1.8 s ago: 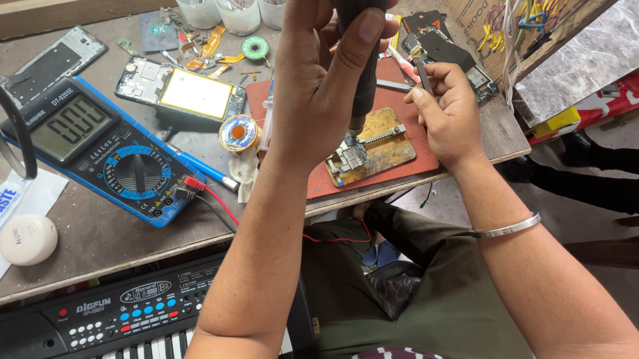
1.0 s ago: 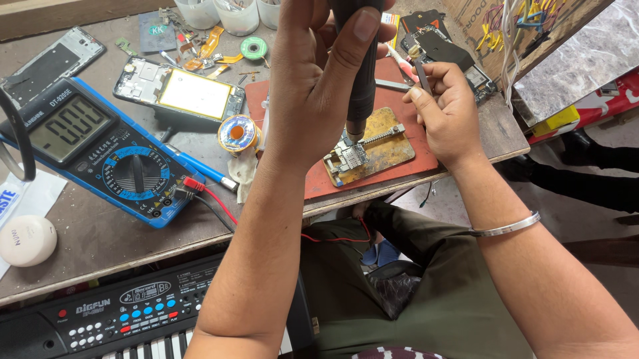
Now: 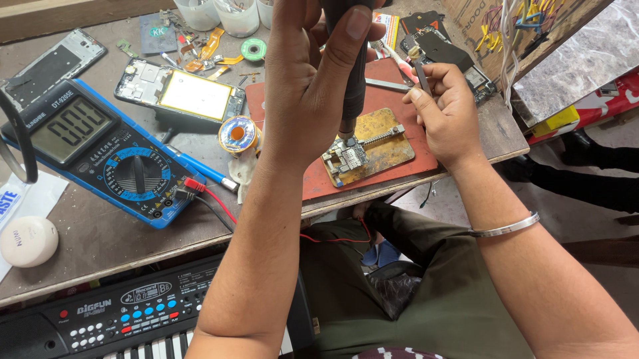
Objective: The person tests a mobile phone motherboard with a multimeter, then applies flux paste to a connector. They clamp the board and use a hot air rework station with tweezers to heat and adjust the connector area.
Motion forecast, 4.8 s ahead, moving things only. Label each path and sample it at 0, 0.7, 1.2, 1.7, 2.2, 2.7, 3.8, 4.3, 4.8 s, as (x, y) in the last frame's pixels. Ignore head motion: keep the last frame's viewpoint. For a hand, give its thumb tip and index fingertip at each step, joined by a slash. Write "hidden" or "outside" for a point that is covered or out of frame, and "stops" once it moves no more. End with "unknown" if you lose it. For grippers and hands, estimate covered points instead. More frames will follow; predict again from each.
black hot air gun: (354, 60) (356, 60) (359, 61) (361, 61) (362, 58) (362, 41) (363, 36) (363, 40) (362, 48)
metal tweezers: (424, 84) (424, 84) (423, 85) (424, 84) (422, 86) (424, 89) (449, 207) (442, 146) (432, 138)
left hand: (357, 20)/outside (359, 22)/outside (361, 23)/outside (365, 25)/outside (366, 22)/outside (365, 23)/outside stops
right hand: (414, 91)/(420, 74) (414, 91)/(419, 74) (413, 92)/(418, 75) (413, 93)/(418, 74) (413, 93)/(417, 76) (412, 93)/(416, 74) (442, 218)/(437, 193) (429, 137)/(436, 130) (417, 136)/(420, 132)

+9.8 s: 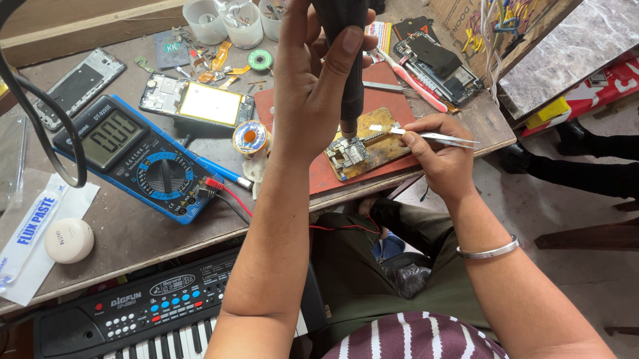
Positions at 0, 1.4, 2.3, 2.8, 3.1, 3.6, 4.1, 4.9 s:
black hot air gun: (351, 59) (355, 59) (356, 66) (357, 72) stops
metal tweezers: (424, 136) (418, 143) (418, 159) (413, 158) (411, 158) (410, 158) (413, 157) (407, 131)
left hand: (353, 34)/outside (357, 35)/outside (357, 40)/(340, 3) (358, 42)/(350, 20) (359, 44)/(352, 23) stops
right hand: (408, 135)/(411, 131) (404, 147)/(404, 140) (397, 153)/(400, 149) (394, 154)/(397, 150) (392, 154)/(396, 151) (392, 153)/(394, 150) (397, 153)/(400, 150) (396, 125)/(395, 115)

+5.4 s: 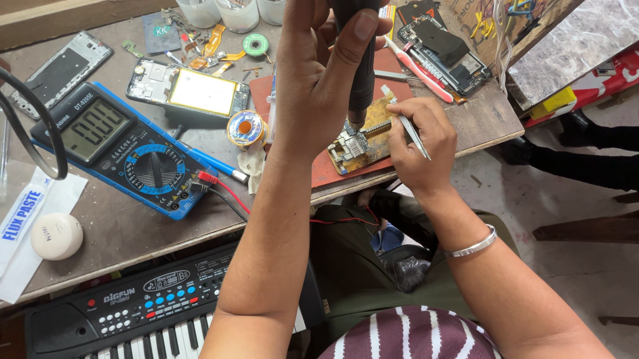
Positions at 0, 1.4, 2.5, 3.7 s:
left hand: (365, 25)/outside (365, 21)/outside (363, 13)/outside (358, 12)/outside

